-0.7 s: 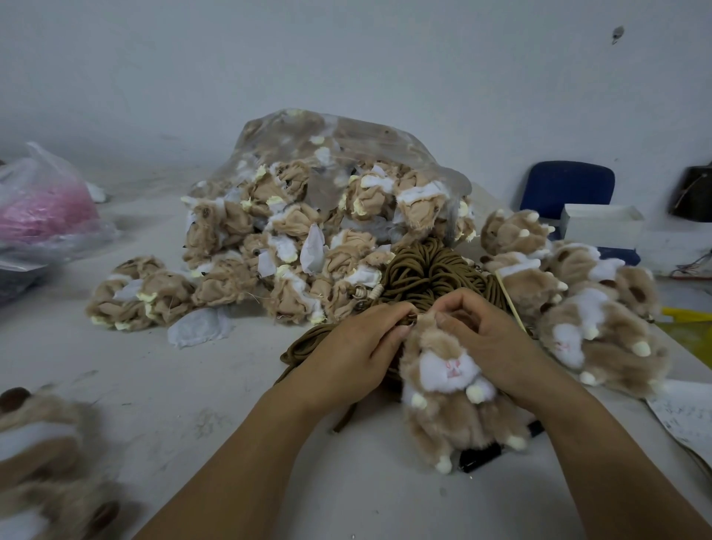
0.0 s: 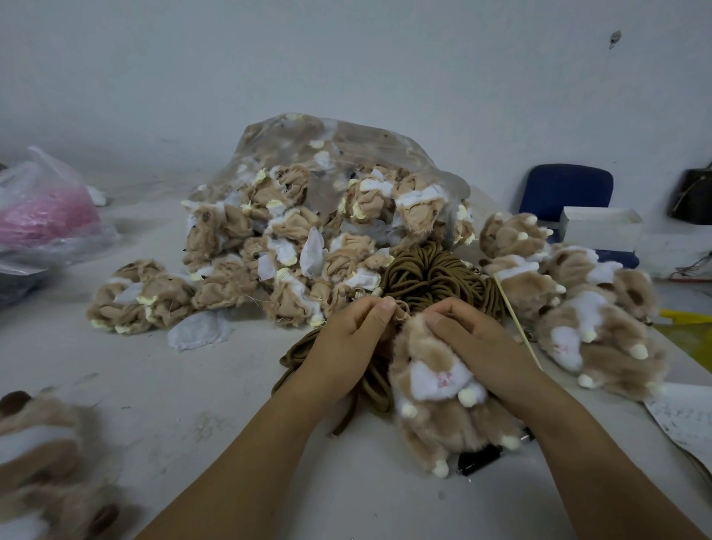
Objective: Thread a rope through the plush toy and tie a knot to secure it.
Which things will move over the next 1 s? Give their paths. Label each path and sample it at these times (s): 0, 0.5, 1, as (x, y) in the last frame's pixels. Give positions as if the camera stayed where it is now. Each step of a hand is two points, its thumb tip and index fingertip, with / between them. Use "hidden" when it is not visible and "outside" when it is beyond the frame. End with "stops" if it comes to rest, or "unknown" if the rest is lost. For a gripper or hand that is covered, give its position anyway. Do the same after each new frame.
tan and white plush hamster: (447, 394) (449, 351) (411, 316)
bundle of olive-brown ropes: (417, 306) (415, 314) (423, 327)
left hand: (387, 294)/(409, 314) (418, 324)/(429, 319) (383, 300)/(389, 300)
right hand: (423, 314)/(418, 323) (460, 278)/(446, 287) (422, 309)/(399, 299)

